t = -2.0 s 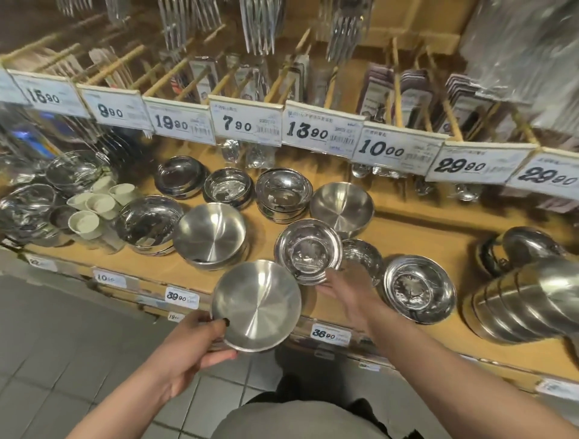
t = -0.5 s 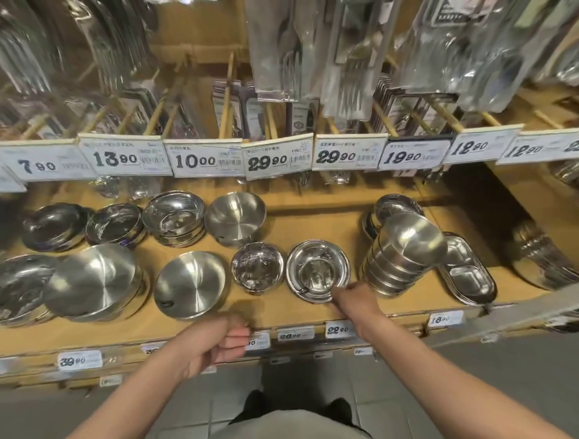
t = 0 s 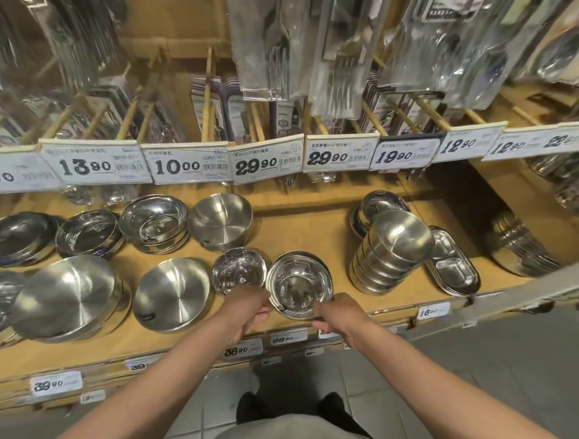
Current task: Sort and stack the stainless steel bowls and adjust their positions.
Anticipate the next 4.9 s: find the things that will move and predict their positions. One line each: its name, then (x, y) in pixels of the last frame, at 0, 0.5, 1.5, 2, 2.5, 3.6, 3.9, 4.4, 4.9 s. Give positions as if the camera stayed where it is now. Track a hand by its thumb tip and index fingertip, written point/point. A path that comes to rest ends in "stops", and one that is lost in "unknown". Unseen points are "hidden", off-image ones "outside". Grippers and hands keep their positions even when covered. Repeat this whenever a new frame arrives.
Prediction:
polished steel bowl with flared rim: (299, 284) (306, 278) (305, 276) (303, 278) (302, 276) stops
left hand: (270, 295)/(270, 297) (274, 293)/(280, 294) (280, 299)/(278, 292) (275, 294)/(277, 289) (273, 286)/(272, 291) (273, 277)/(275, 282) (275, 276)/(278, 280) (275, 279)/(275, 283) (276, 280)/(273, 285)
right hand: (310, 310)/(318, 307) (328, 290)/(333, 284) (328, 287)/(327, 265) (325, 290)/(329, 283) (328, 281)/(329, 277) (318, 288)/(324, 290) (319, 285)/(323, 296) (319, 278)/(330, 288) (321, 281)/(329, 286)

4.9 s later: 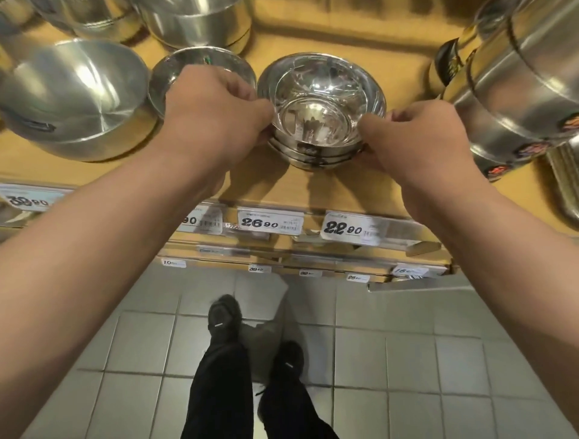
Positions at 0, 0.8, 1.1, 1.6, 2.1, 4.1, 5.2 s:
polished steel bowl with flared rim: (320, 104) (318, 103) (327, 87) (323, 99) (321, 101) (317, 120) (317, 120)
small polished steel bowl: (496, 16) (496, 16) (496, 16) (496, 16) (496, 16) (512, 43) outside
polished straight-sided steel bowl: hidden hidden hidden hidden hidden (565, 81) (536, 37)
left hand: (267, 112)/(260, 122) (261, 110)/(249, 116) (271, 104)/(260, 112) (275, 117)/(269, 105) (272, 117)/(264, 100) (483, 25)/(487, 19) outside
right hand: (355, 124)/(364, 150) (357, 117)/(368, 139) (373, 109)/(379, 124) (384, 111)/(375, 117) (385, 116)/(372, 113) outside (561, 64)/(578, 61)

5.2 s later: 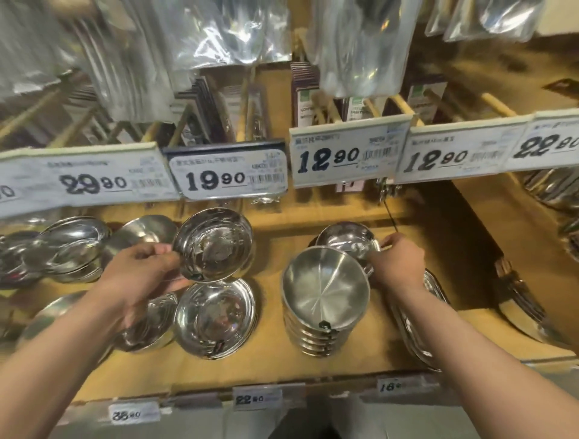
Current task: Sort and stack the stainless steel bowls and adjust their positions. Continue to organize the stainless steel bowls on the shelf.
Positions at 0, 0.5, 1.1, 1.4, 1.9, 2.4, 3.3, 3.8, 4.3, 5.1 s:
small polished steel bowl: (214, 244) (162, 253) (101, 295) (105, 307) (116, 313) (137, 309) (130, 311) (122, 314) (77, 363) (77, 363)
polished straight-sided steel bowl: (347, 241) (386, 218) (396, 261) (250, 310) (143, 325) (150, 303) (152, 304) (144, 311) (96, 314) (103, 311)
left hand: (180, 265)/(180, 260) (128, 273)/(124, 272) (74, 307)/(75, 306) (77, 322)/(80, 319) (108, 326)/(101, 327) (125, 325)/(121, 334) (118, 321)/(115, 329) (97, 319)/(90, 330) (68, 311)/(73, 301) (62, 290)/(71, 293)
right hand: (369, 252)/(379, 249) (401, 234)/(407, 240) (440, 299)/(435, 284) (299, 350)/(296, 343) (172, 344)/(180, 346) (165, 314)/(181, 318) (175, 321)/(178, 320) (166, 324)/(169, 324) (120, 294)/(153, 293) (136, 301)/(137, 295)

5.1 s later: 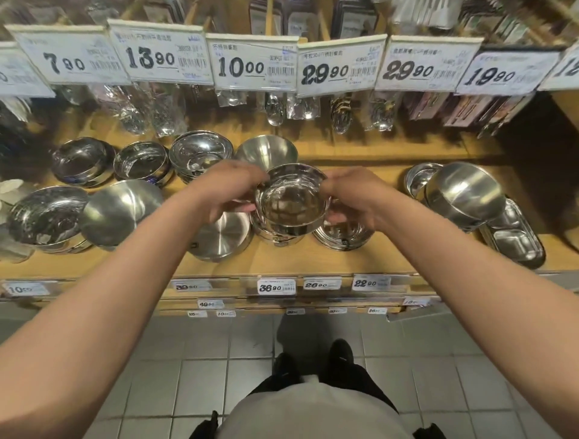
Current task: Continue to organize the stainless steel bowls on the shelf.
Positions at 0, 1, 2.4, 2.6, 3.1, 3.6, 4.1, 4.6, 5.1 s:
polished straight-sided steel bowl: (291, 198) (280, 203) (278, 201) (279, 200) (279, 200) (279, 201) (280, 201) (283, 205) (283, 205)
left hand: (265, 178)/(269, 182) (254, 199)/(252, 202) (254, 202)/(255, 208) (256, 202)/(254, 209) (250, 195)/(253, 206) (251, 193)/(248, 205) (251, 195)/(252, 204) (263, 173)/(268, 179) (383, 184)/(390, 191)
right hand: (316, 193)/(312, 190) (307, 207)/(298, 206) (301, 208)/(298, 200) (302, 209)/(299, 200) (305, 205)/(300, 209) (305, 205)/(300, 209) (306, 203)/(300, 209) (375, 188)/(366, 185) (521, 225)/(505, 219)

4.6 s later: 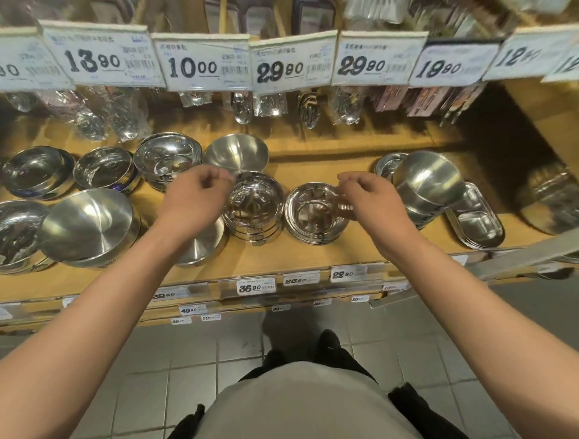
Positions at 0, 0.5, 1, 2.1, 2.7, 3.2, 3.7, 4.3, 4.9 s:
shallow polished steel bowl with flared rim: (389, 166) (389, 166) (389, 166) (458, 149) (434, 168) (324, 200) (326, 201) (318, 208) (322, 207)
left hand: (230, 174)/(236, 180) (350, 177)/(357, 184) (365, 166)/(374, 167) (341, 170)/(351, 168) (406, 182)/(380, 180) (303, 186)/(299, 178) (299, 218)/(303, 207) (296, 232)/(298, 225) (303, 233)/(308, 228)
right hand: (342, 182)/(334, 180) (478, 208)/(464, 203) (481, 192)/(474, 201) (489, 165)/(494, 163) (473, 204)/(480, 193) (359, 216)/(364, 206) (351, 216)/(358, 212) (344, 217)/(351, 216) (346, 214)/(350, 212)

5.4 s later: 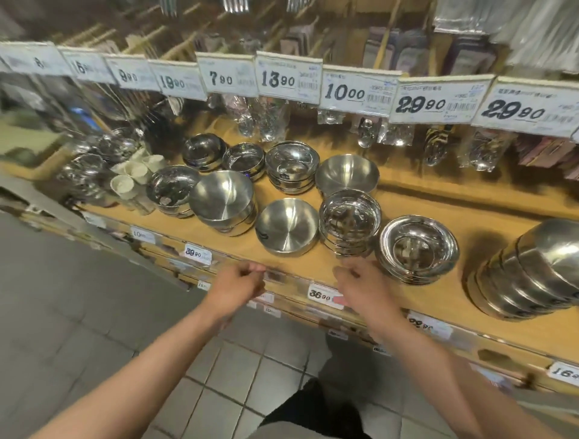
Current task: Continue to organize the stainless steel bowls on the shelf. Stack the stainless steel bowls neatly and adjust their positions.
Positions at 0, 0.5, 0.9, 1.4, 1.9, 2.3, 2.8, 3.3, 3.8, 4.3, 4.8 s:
wide brushed steel bowl: (222, 196) (222, 196) (223, 196) (219, 192) (258, 197) (271, 206) (276, 211) (280, 213) stops
left hand: (261, 273)/(269, 275) (197, 214)/(194, 216) (205, 203)/(204, 205) (200, 201)/(196, 201) (234, 213)/(235, 201) (230, 185)/(231, 190) (256, 189)/(259, 188) (254, 193)/(251, 191) (262, 197)/(261, 189) (261, 197)/(254, 193) (254, 187)/(248, 187)
right hand: (336, 267)/(336, 262) (281, 233)/(297, 236) (278, 236)/(303, 246) (273, 245)/(287, 243) (263, 203)/(283, 209) (279, 217)/(295, 215) (281, 225)/(292, 219) (285, 229)/(300, 224) (284, 231)/(291, 237) (289, 234)/(302, 234) (286, 235)/(301, 230)

